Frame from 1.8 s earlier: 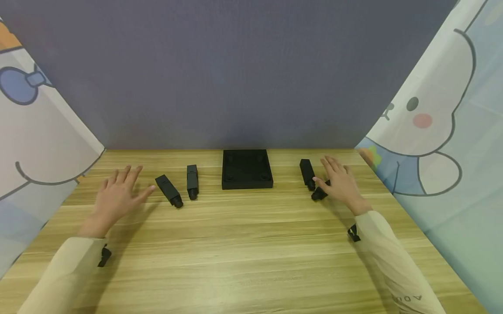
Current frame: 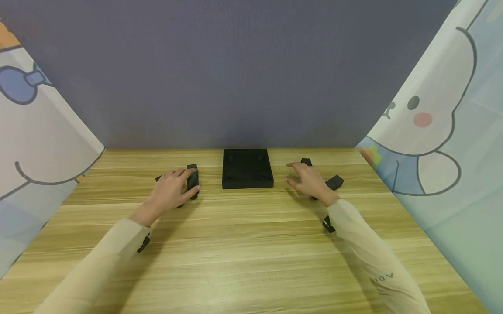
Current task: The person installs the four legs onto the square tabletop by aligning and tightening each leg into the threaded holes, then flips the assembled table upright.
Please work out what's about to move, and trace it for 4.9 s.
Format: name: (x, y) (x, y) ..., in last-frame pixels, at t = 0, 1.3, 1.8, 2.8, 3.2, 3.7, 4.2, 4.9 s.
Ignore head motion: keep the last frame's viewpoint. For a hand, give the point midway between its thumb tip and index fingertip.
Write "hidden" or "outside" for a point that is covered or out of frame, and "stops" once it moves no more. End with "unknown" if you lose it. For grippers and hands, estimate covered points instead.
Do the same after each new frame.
black square tabletop: (248, 168) (248, 168) (248, 168) (247, 168) (246, 169) (247, 172) (247, 176) (247, 180)
left hand: (193, 180) (222, 174) (224, 174) (228, 178) (228, 180) (227, 184) (227, 188) (226, 194)
right hand: (287, 173) (268, 170) (266, 172) (265, 176) (265, 177) (266, 180) (266, 185) (266, 190)

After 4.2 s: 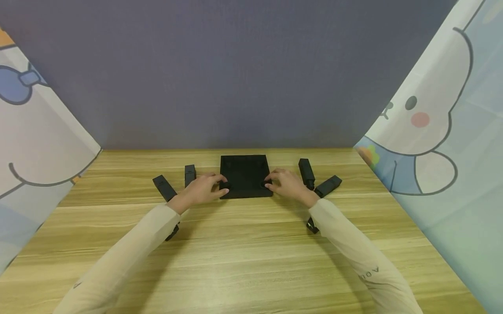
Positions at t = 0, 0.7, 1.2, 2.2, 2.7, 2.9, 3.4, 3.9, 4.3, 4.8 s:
left hand: (225, 189) (224, 195) (224, 198) stops
right hand: (264, 185) (265, 191) (265, 194) (267, 195) (276, 185) (282, 179) (296, 167) (301, 163) stops

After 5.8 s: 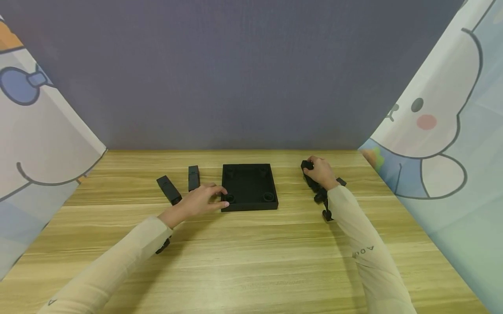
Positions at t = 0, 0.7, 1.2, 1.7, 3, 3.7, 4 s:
black table leg: (310, 174) (310, 173) (311, 172) (311, 170) (309, 164) (299, 160) (292, 158)
right hand: (307, 165) (309, 163) (310, 160) (312, 159) (312, 152) (303, 149) (296, 147)

